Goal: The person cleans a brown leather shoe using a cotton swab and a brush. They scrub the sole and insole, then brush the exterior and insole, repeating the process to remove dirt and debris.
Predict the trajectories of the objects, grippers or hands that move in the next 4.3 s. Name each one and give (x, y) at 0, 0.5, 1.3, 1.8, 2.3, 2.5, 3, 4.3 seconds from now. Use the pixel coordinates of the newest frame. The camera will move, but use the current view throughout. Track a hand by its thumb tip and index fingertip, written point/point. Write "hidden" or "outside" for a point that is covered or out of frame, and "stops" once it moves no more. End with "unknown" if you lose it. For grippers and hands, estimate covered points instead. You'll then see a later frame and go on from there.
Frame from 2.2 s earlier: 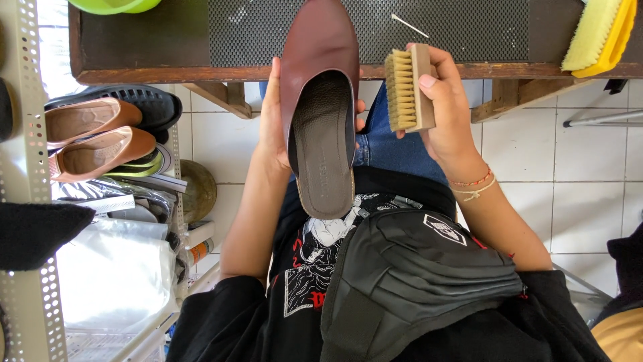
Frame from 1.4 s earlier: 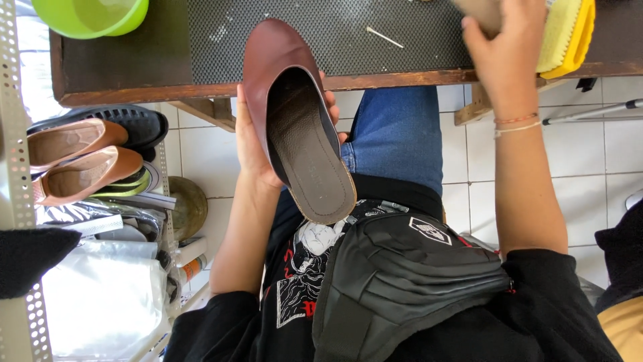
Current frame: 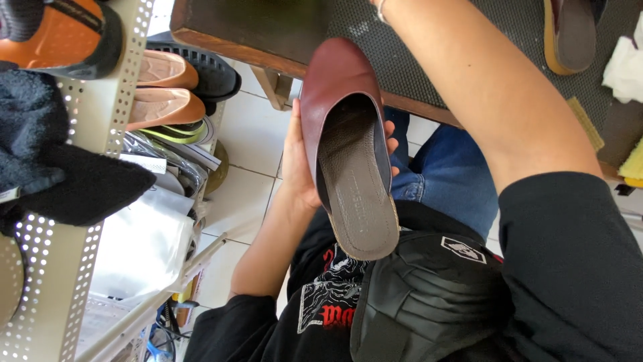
brown leather mule shoe: (348, 149) (332, 143) (319, 151) (316, 153) (319, 153) (320, 155) (321, 153) (319, 141)
white cotton swab: hidden (394, 23) (319, 140) (316, 139) (323, 136) (328, 138) (335, 141) (328, 116)
left hand: (296, 97)/(380, 106) (273, 99)/(360, 100) (256, 124)/(317, 106) (255, 121)/(312, 106) (261, 120)/(318, 105) (262, 120)/(318, 106) (264, 112)/(323, 99) (263, 115)/(318, 102)

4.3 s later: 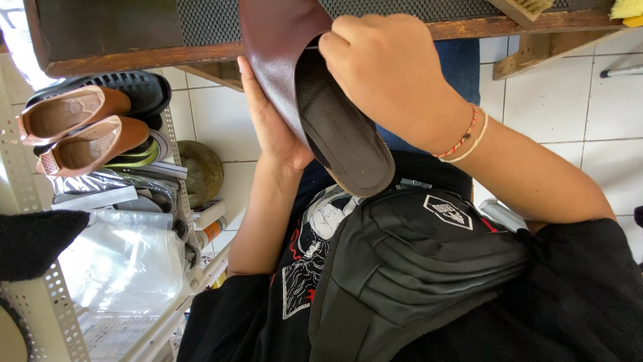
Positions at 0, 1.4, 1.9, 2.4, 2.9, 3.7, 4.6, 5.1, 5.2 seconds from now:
brown leather mule shoe: (309, 85) (297, 70) (331, 88) (339, 85) (338, 85) (353, 91) (353, 92) stops
white cotton swab: (313, 47) hidden (344, 40) (329, 42) (334, 45) (344, 49) (356, 50) stops
left hand: (243, 58)/(304, 37) (238, 73)/(294, 40) (263, 49)/(321, 34) (273, 44)/(329, 37) (275, 43)/(323, 43) (291, 39)/(334, 59) (291, 40)/(375, 42) (292, 43)/(356, 45) (291, 44)/(350, 49)
right hand: (347, 48)/(354, 68) (327, 79)/(328, 95) (369, 32)/(378, 47) (372, 25)/(375, 47) (360, 38)/(364, 66) (375, 47)/(380, 56) (366, 41)/(392, 47) (385, 44)/(392, 58) (389, 46)/(390, 59)

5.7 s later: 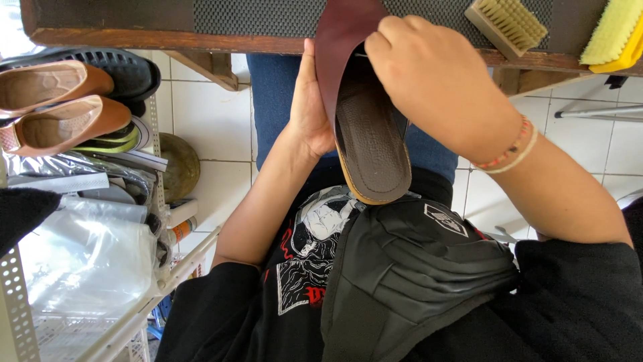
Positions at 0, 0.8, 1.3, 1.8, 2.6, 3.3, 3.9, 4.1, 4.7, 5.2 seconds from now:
brown leather mule shoe: (362, 96) (362, 96) (363, 96) (362, 95) (361, 97) (361, 101) (361, 99) (362, 100) (361, 105) (360, 114)
white cotton swab: (364, 55) (367, 59) (367, 63) (365, 58) (436, 45) (380, 62) (372, 54) (365, 61) (417, 78) (479, 83)
left hand: (310, 38)/(357, 61) (311, 38)/(364, 55) (311, 39)/(357, 65) (312, 39)/(358, 65) (305, 37)/(403, 58) (300, 38)/(374, 39) (303, 39)/(373, 46) (306, 40)/(376, 48) (306, 40)/(373, 39) (302, 38)/(403, 64)
right hand: (394, 60)/(392, 67) (396, 60)/(396, 69) (397, 69)/(398, 79) (394, 64)/(396, 78) (455, 46)/(446, 59) (398, 63)/(404, 83) (390, 53)/(408, 82) (378, 59)/(401, 81) (435, 68)/(436, 76) (466, 84)/(476, 84)

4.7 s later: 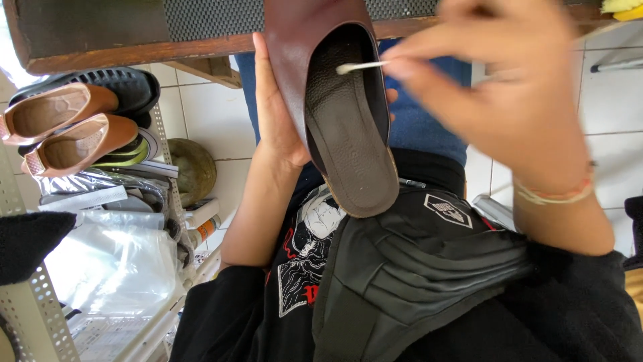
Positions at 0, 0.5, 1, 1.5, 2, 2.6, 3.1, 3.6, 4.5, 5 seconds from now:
brown leather mule shoe: (330, 99) (325, 109) (313, 97) (315, 90) (318, 86) (305, 82) (278, 91) (284, 98) (284, 96) (283, 91)
white cotton swab: (374, 64) (441, 62) (344, 75) (322, 48) (314, 54) (329, 92) (388, 158) (380, 169) (440, 128) (383, 152)
left hand: (258, 38)/(331, 24) (251, 38)/(362, 49) (223, 46)/(297, 10) (237, 48)/(308, 20) (243, 44)/(317, 31) (220, 50)/(291, 6) (181, 54)/(312, 24) (174, 54)/(198, 2) (165, 55)/(194, 1) (162, 58)/(188, 1)
right hand: (390, 52)/(396, 59) (427, 64)/(438, 63) (366, 81)/(361, 82) (343, 55)/(362, 72) (335, 56)/(354, 76) (347, 89)/(360, 100) (401, 150)/(396, 148) (388, 160)/(387, 161) (430, 126)/(427, 122) (369, 155)/(368, 152)

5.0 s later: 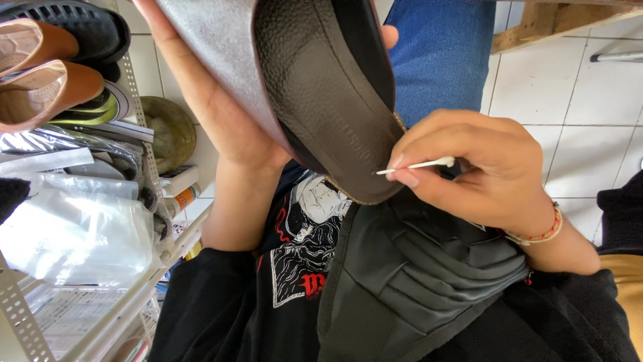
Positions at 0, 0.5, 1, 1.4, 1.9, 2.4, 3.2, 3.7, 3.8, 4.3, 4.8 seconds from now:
white cotton swab: (415, 166) (410, 151) (412, 147) (414, 150) (417, 159) (416, 160) (404, 170) (417, 179) (434, 172) (419, 169) (412, 168)
left hand: (144, 22)/outside (151, 19)/outside (153, 22)/outside (156, 20)/outside (156, 19)/outside (160, 19)/outside (169, 22)/outside (170, 22)/outside (165, 23)/outside (152, 29)/outside (166, 34)/outside
right hand: (397, 167)/(398, 164) (396, 152)/(396, 152) (400, 150)/(398, 147) (404, 150)/(401, 151) (406, 156)/(404, 155) (405, 158)/(403, 154) (392, 170)/(389, 161) (389, 175)/(381, 171) (401, 166)/(399, 165) (396, 168)/(388, 165) (391, 165)/(385, 163)

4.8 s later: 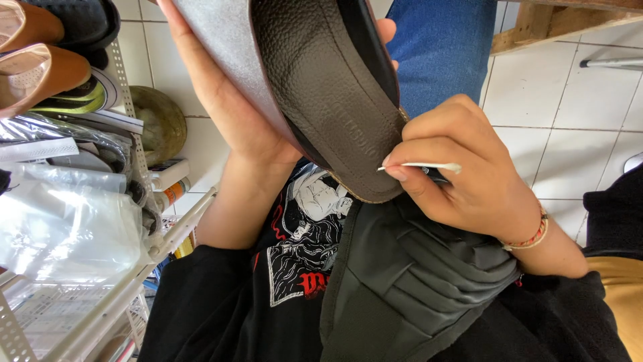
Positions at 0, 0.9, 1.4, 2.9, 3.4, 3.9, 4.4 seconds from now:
white cotton swab: (419, 165) (417, 167) (412, 170) (403, 172) stops
left hand: (168, 14)/outside (168, 17)/outside (174, 14)/outside (174, 19)/(342, 8) (174, 19)/(335, 2) (181, 16)/outside (181, 12)/(339, 7)
right hand: (397, 162)/(391, 159) (399, 163)/(391, 157) (395, 165)/(385, 160) (385, 167)/(376, 160) (389, 162)/(381, 156) (386, 168)/(378, 163) (389, 167)/(380, 160)

